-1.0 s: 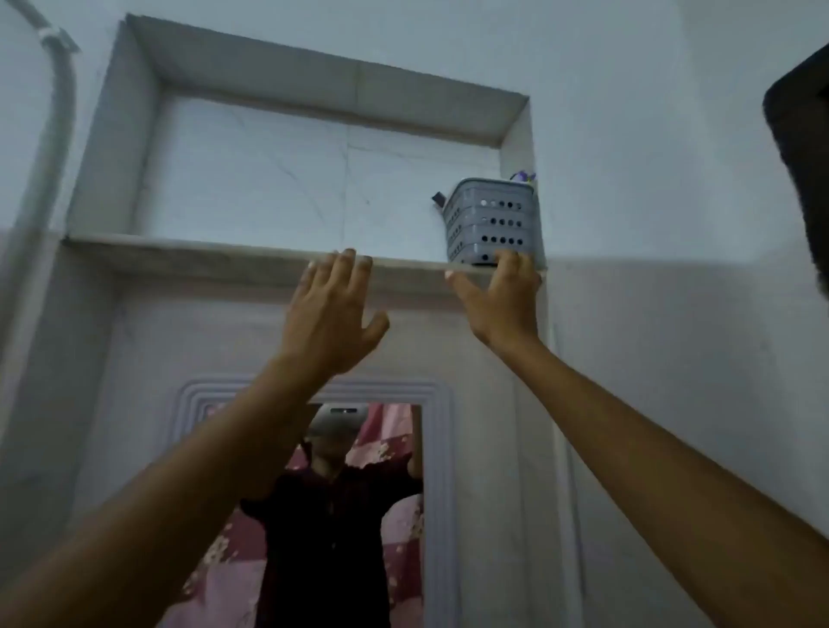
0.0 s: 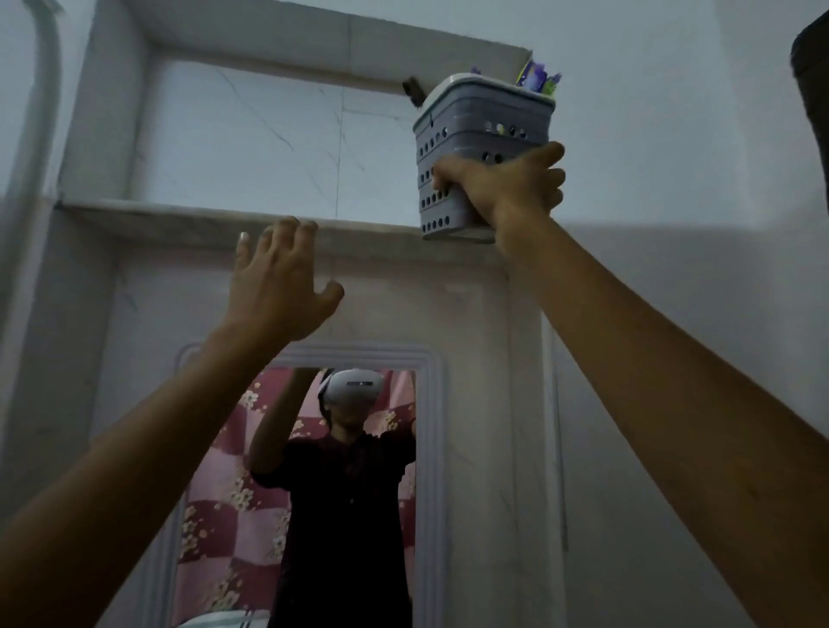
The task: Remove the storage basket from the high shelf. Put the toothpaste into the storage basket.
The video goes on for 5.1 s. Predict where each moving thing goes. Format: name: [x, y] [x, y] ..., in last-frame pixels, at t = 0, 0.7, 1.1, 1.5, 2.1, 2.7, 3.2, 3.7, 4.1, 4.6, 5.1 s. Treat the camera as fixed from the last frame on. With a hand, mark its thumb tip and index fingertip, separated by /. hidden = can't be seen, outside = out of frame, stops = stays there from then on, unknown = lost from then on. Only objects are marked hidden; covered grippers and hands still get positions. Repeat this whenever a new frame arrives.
gray perforated basket with toothbrushes: [482, 155] outside outside outside outside outside outside outside outside outside outside
left hand: [341, 285]/[311, 226] outside outside outside outside outside outside outside outside outside outside
right hand: [434, 174]/[524, 158] outside outside outside outside outside outside outside outside outside outside

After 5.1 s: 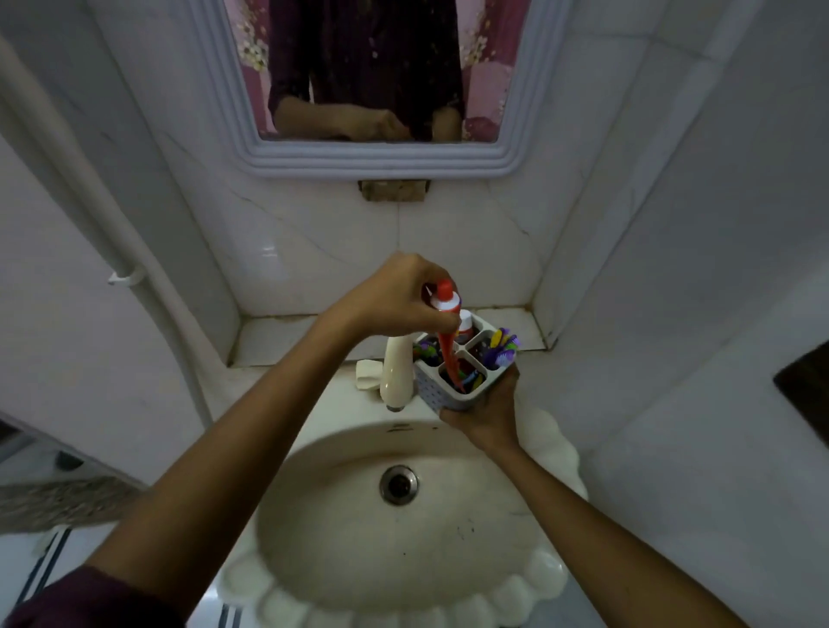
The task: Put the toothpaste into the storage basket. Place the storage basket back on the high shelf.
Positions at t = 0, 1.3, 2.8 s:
gray perforated basket with toothbrushes: [465, 364] [468, 345] hidden
dark red toothpaste tube with white cap: [465, 325] [473, 306] hidden
orange-red toothpaste tube with red cap: [448, 337] [475, 352] hidden
left hand: [459, 317]/[456, 299] [364, 319]/[352, 308] unknown
right hand: [439, 406]/[491, 353] [442, 390]/[499, 346] unknown

